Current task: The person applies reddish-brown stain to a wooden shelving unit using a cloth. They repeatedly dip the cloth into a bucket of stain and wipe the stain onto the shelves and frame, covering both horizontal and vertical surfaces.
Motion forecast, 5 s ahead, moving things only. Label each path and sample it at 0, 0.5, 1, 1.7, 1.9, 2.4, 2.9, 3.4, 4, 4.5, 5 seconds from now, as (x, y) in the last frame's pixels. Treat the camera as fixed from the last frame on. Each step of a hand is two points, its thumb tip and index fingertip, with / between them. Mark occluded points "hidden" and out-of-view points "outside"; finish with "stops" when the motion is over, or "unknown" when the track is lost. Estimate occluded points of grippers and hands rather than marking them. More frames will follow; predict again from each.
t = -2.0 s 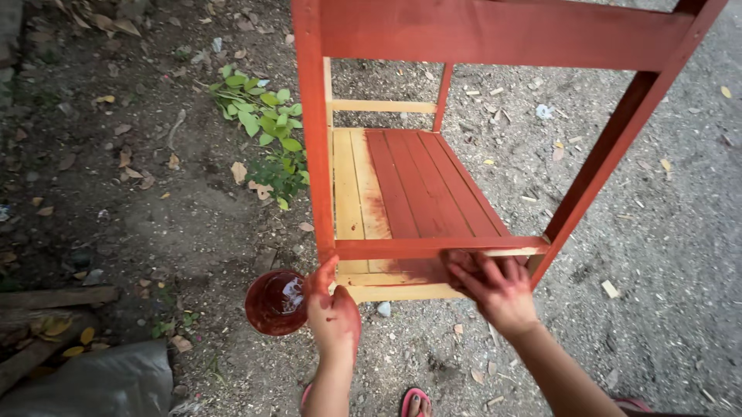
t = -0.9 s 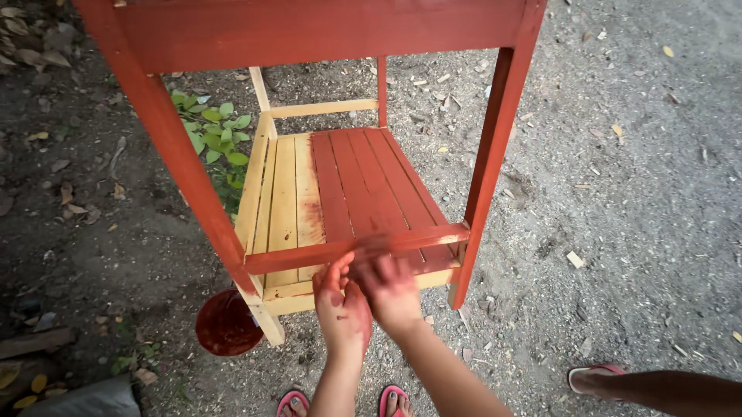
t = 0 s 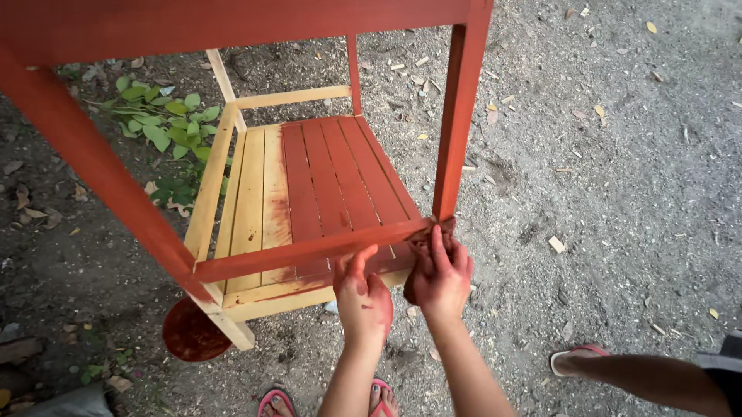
reddish-brown stained cloth: (422, 262) (397, 266) (378, 275) (331, 313) (373, 337) (412, 306) (417, 303) (406, 270) (407, 275) (409, 290) (396, 276)
left hand: (370, 277)/(374, 248) (353, 270)/(351, 239) (343, 275)/(341, 244) (262, 291)/(251, 273) (317, 289)/(319, 274) (361, 254)/(362, 249) (397, 233)/(395, 228) (406, 204)/(397, 202) (410, 226)/(414, 219) (407, 220)/(393, 210) (391, 200)/(377, 198)
right hand: (414, 253)/(425, 226) (388, 266)/(405, 231) (385, 267)/(391, 234) (323, 305)/(306, 275) (380, 341)/(355, 295) (431, 282)/(414, 263) (442, 271)/(406, 263) (430, 244)/(412, 238) (428, 249)/(416, 238) (426, 268)/(416, 249) (434, 233)/(402, 231)

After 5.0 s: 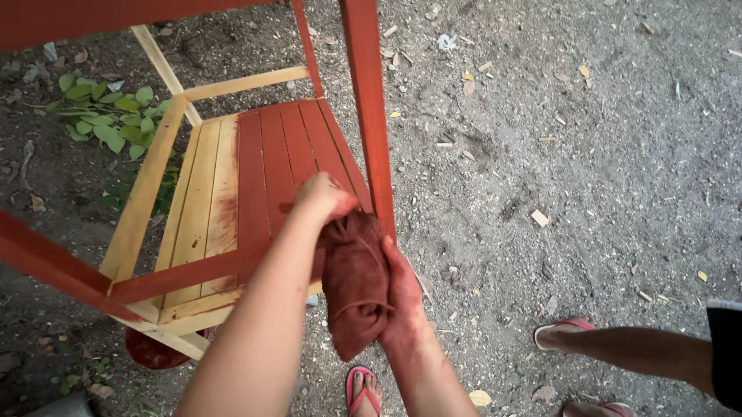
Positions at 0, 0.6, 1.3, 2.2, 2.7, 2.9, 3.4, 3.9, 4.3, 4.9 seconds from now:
reddish-brown stained cloth: (355, 283) (344, 262) (367, 272) (387, 305) (391, 297) (397, 278) (404, 295) (395, 320) (396, 323) (400, 312)
left hand: (350, 199)/(337, 198) (364, 194)/(356, 197) (374, 199)/(363, 199) (308, 285)/(302, 283) (379, 237)/(382, 237) (378, 228)/(388, 223) (388, 273)/(382, 235) (387, 275)/(381, 245) (375, 262)/(367, 261) (388, 267)/(386, 235)
right hand: (386, 238)/(354, 236) (376, 227)/(353, 220) (400, 243)/(378, 233) (383, 294)/(385, 267) (400, 274)/(395, 262) (411, 248)/(400, 241) (409, 263)/(400, 249) (397, 274)/(390, 257) (402, 297)/(393, 281) (403, 271)/(386, 270)

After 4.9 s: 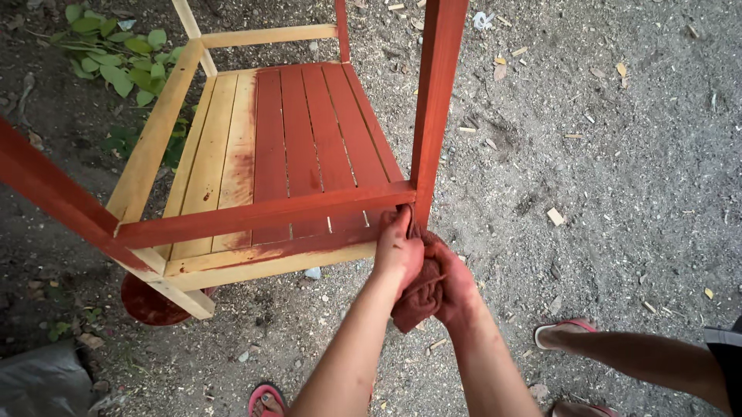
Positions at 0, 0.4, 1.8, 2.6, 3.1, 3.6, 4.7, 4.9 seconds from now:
reddish-brown stained cloth: (421, 290) (420, 314) (409, 323) (392, 286) (393, 290) (396, 292) (409, 269) (373, 278)
left hand: (412, 241)/(412, 207) (401, 266)/(403, 228) (397, 274)/(407, 245) (395, 217)/(374, 221) (397, 219)/(371, 202) (386, 213)/(360, 198) (312, 298)/(304, 287) (284, 297)/(276, 286)
right hand: (428, 247)/(409, 244) (423, 275)/(406, 268) (422, 295)/(409, 276) (412, 251)/(392, 241) (417, 264)/(393, 255) (418, 260)/(393, 249) (399, 269)/(424, 215) (360, 273)/(385, 218)

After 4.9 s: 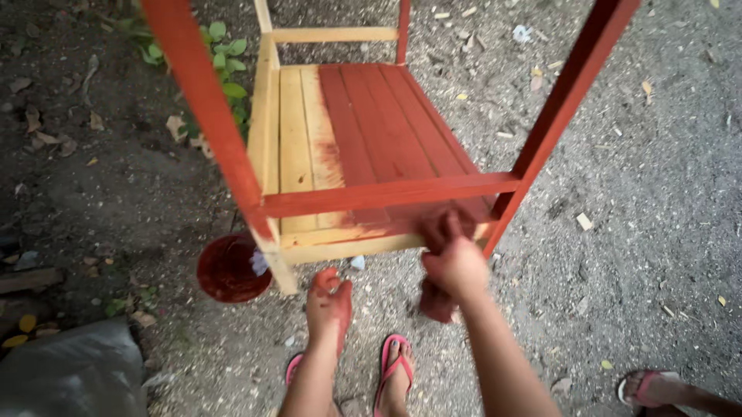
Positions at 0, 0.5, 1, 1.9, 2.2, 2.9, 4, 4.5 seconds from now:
reddish-brown stained cloth: (441, 264) (390, 266) (304, 281) (320, 284) (316, 295) (324, 283) (291, 258) (280, 271)
left hand: (349, 280)/(338, 270) (284, 273)/(281, 254) (278, 275)/(274, 240) (284, 251)/(280, 238) (286, 257)/(287, 247) (292, 241)/(283, 240) (269, 252)/(274, 217) (256, 251)/(266, 221)
right hand: (428, 259)/(453, 209) (389, 270)/(376, 242) (302, 274)/(307, 237) (303, 277)/(304, 243) (305, 283)/(305, 235) (321, 290)/(309, 237) (283, 261)/(287, 232) (269, 266)/(277, 227)

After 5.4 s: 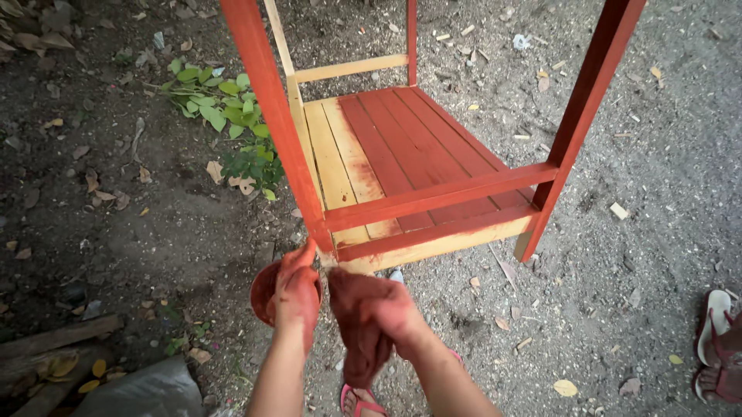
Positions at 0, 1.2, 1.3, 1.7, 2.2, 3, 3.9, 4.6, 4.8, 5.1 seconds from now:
reddish-brown stained cloth: (361, 322) (329, 260) (331, 269) (326, 256) (337, 312) (353, 325) (340, 302) (350, 297) (345, 277) (351, 290)
left hand: (309, 268)/(312, 240) (307, 280)/(306, 249) (306, 273)/(305, 243) (300, 275)/(298, 249) (302, 291)/(301, 266) (329, 315)/(322, 297) (314, 239)/(309, 231) (322, 231)/(319, 223) (321, 232)/(321, 223) (324, 238)/(325, 223)
right hand: (362, 312)/(346, 295) (328, 249)/(332, 230) (328, 260)/(324, 246) (328, 242)/(340, 227) (339, 288)/(343, 279) (346, 307)/(349, 294) (336, 287)/(342, 269) (337, 266)/(340, 258) (334, 239)/(343, 235) (336, 260)/(341, 254)

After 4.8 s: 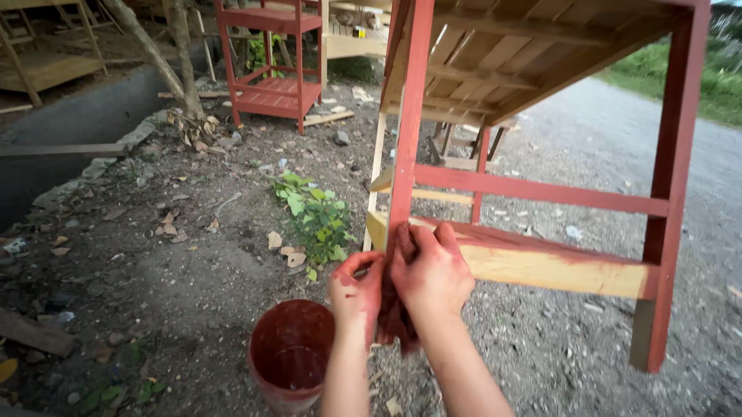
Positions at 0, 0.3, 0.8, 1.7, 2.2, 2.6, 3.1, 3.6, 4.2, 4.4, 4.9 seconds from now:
reddish-brown stained cloth: (395, 303) (398, 326) (403, 305) (387, 386) (390, 383) (377, 358) (380, 352) (379, 343) (378, 348) (383, 349) (403, 364)
left hand: (379, 259)/(380, 254) (378, 271)/(385, 256) (377, 281)/(388, 259) (362, 283)/(377, 269) (379, 293)/(375, 277) (365, 301)/(361, 279) (360, 315)/(351, 290) stops
right hand: (402, 242)/(412, 243) (394, 271)/(402, 268) (400, 240)/(413, 245) (390, 345)/(397, 335) (397, 334)/(399, 320) (385, 306)/(384, 297) (379, 307)/(376, 300) (374, 297)/(371, 288) (370, 308)/(365, 292) (373, 310)/(367, 297) (391, 313)/(384, 306)

